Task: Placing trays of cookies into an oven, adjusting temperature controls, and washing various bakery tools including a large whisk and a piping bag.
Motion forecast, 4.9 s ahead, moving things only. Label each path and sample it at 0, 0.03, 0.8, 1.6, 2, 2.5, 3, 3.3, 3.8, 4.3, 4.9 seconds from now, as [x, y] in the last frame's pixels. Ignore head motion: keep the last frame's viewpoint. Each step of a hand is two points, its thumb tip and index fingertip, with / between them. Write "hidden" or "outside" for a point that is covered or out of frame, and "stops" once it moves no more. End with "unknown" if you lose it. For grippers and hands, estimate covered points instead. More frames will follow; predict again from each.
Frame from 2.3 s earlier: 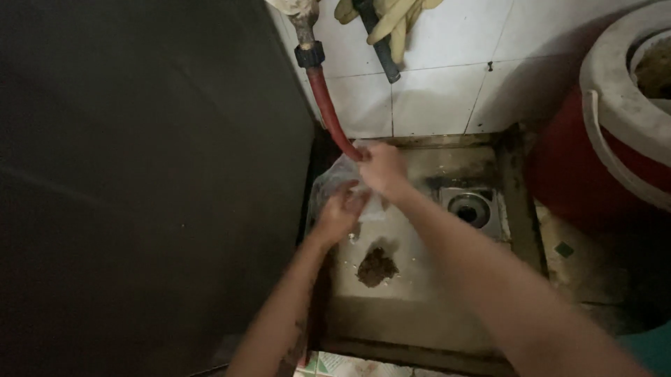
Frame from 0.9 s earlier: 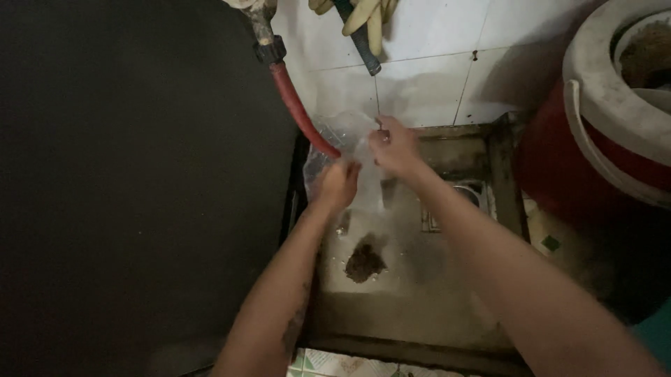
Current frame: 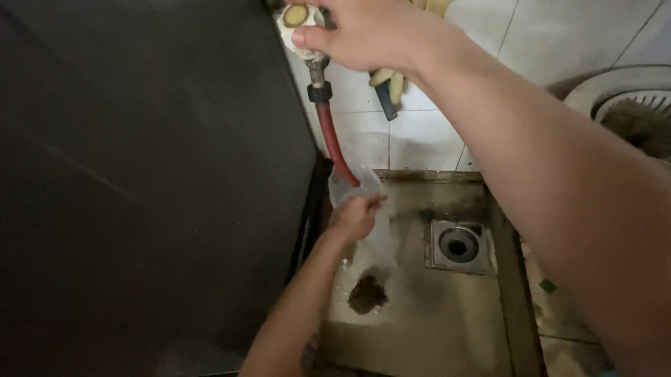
clear plastic piping bag: [360, 201] [361, 202] [431, 192] [430, 184] [457, 204] [460, 206] [439, 193] [435, 190] [431, 184] [426, 173] [447, 201]
white tap knob: [300, 28] [297, 26] [275, 39] stops
left hand: [375, 207]/[384, 199] [374, 206]/[384, 199] [438, 191]/[441, 165] [409, 212]/[386, 195] [427, 198]/[401, 193] [410, 180]/[383, 180] [424, 208]/[412, 194] [402, 207]/[398, 213] [375, 223]/[375, 238] [414, 194]/[399, 184] [437, 217]/[434, 205]
right hand: [300, 27]/[323, 35] [293, 25]/[326, 44] [420, 228]/[412, 237] [418, 214]/[399, 205] [438, 208]/[403, 201] [458, 201]/[409, 198] [450, 183]/[413, 179] [424, 184]/[407, 177] [460, 184]/[439, 178] [445, 179]/[417, 177] [477, 185]/[448, 191]

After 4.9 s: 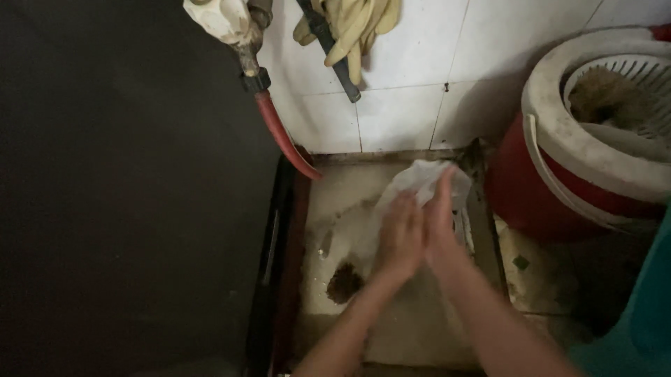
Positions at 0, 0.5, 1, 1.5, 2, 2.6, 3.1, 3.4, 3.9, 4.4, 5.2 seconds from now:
clear plastic piping bag: [421, 188] [403, 178] [403, 168] [404, 183] [414, 194] [398, 171] [340, 210] [336, 217] [336, 222] [319, 218] [334, 208]
left hand: [413, 206]/[409, 194] [379, 177]/[385, 184] [413, 192]/[391, 176] [412, 179]/[394, 180] [400, 201]/[387, 185] [378, 166]/[371, 162] [241, 98]/[179, 64] outside [232, 63]/[214, 41] [348, 217]/[339, 204] [342, 189]/[342, 211]
right hand: [450, 170]/[422, 177] [429, 161]/[378, 192] [410, 177]/[394, 182] [422, 211]/[420, 191] [432, 180]/[416, 178] [394, 184]/[388, 182] [346, 183]/[351, 172] [338, 175]/[344, 189] [328, 179]/[331, 172] [327, 186]/[327, 194] [391, 233]/[380, 248]

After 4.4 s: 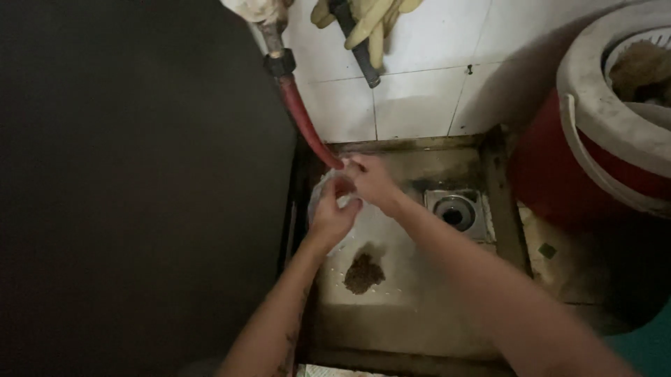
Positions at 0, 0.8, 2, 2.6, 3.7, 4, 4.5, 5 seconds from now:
clear plastic piping bag: [333, 199] [351, 189] [349, 201] [325, 189] [371, 175] [403, 198] [418, 190] [434, 191]
left hand: [363, 198]/[353, 185] [358, 169]/[357, 192] [367, 224]/[376, 226] [352, 214]/[338, 206] [409, 202]/[384, 168] [384, 163]/[392, 167] [331, 181]/[338, 177] [350, 206]/[380, 197]
right hand: [342, 167]/[341, 175] [404, 217]/[392, 232] [336, 193]/[352, 180] [337, 166]/[347, 168] [377, 128]/[376, 136] [459, 188]/[472, 199] [503, 147]/[511, 151] [521, 87]/[512, 149]

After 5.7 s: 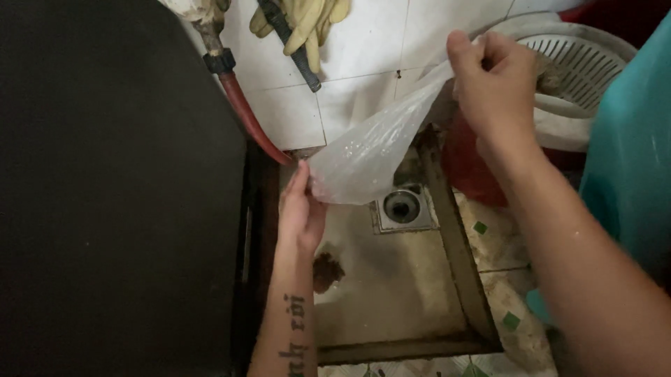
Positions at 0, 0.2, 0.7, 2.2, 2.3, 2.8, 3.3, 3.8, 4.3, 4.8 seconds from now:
clear plastic piping bag: [372, 152] [359, 195] [372, 165] [537, 113] [423, 76] stops
white tap knob: [187, 7] [187, 7] [187, 7] [187, 7] [187, 7] [187, 7] [187, 7] [187, 7] [64, 48] [44, 31]
small metal piping nozzle: hidden hidden hidden hidden hidden [309, 252] [306, 234] [302, 216] [306, 186] [296, 184]
left hand: [300, 166]/[319, 163] [313, 204]/[325, 210] [328, 202]/[335, 199] [455, 119]/[440, 117] [459, 126]/[443, 111] [300, 235]/[301, 229] [304, 277]/[300, 279] [271, 219]/[253, 202] [133, 39]/[109, 56] [128, 12]/[125, 52]
right hand: [455, 43]/[466, 78] [407, 118]/[415, 136] [464, 52]/[461, 76] [531, 185]/[515, 192] [511, 193]/[484, 204] [368, 216]/[366, 221] [343, 229]/[356, 230] [294, 210]/[300, 224] [292, 188]/[287, 195] [285, 178]/[278, 179]

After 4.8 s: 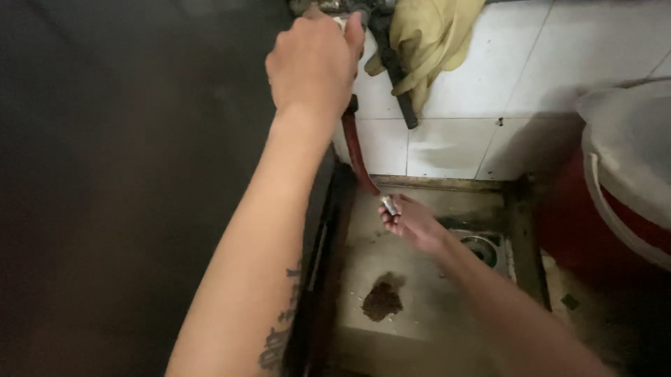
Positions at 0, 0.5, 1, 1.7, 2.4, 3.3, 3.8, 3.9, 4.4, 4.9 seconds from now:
white tap knob: [330, 23] [347, 48] stops
left hand: [355, 18]/[329, 50] [321, 119]/[321, 107] [375, 197]/[377, 202] [381, 208]/[379, 203] [377, 211]/[382, 209] [378, 210]/[382, 208] [377, 207]/[382, 202] [374, 206]/[380, 202] [382, 204]/[378, 213] [381, 205]/[382, 212]
right hand: [391, 197]/[381, 196] [395, 193]/[381, 196] [390, 190]/[373, 197] [384, 188]/[373, 200] [385, 186]/[384, 214] [390, 185]/[385, 215] [380, 197]/[384, 203] [379, 195]/[376, 206] [389, 188]/[390, 215] [382, 208]/[389, 221]

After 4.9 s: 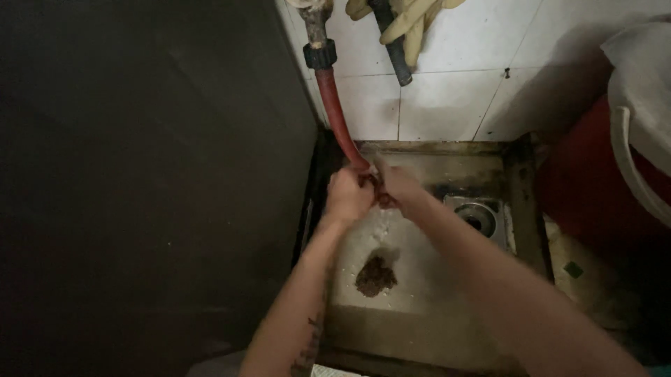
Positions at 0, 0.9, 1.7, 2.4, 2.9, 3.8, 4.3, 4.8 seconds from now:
left hand: [364, 175]/[366, 183] [365, 177]/[367, 185] [364, 175]/[363, 183] [365, 178]/[366, 187] [365, 177]/[366, 182] [378, 194]/[377, 182] [381, 187]/[376, 189] [375, 179]/[370, 192]
right hand: [366, 178]/[374, 191] [369, 160]/[370, 187] [369, 162]/[366, 186] [370, 161]/[378, 184] [373, 161]/[379, 190] [375, 162]/[370, 171] [379, 164]/[382, 182] [380, 158]/[376, 179]

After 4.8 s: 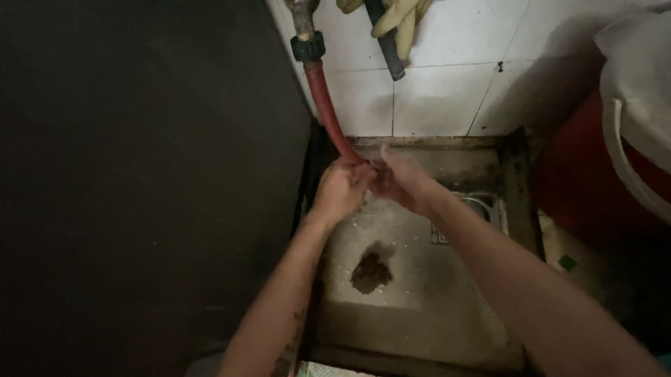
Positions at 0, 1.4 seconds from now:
left hand: [371, 168]/[366, 182] [379, 168]/[370, 169]

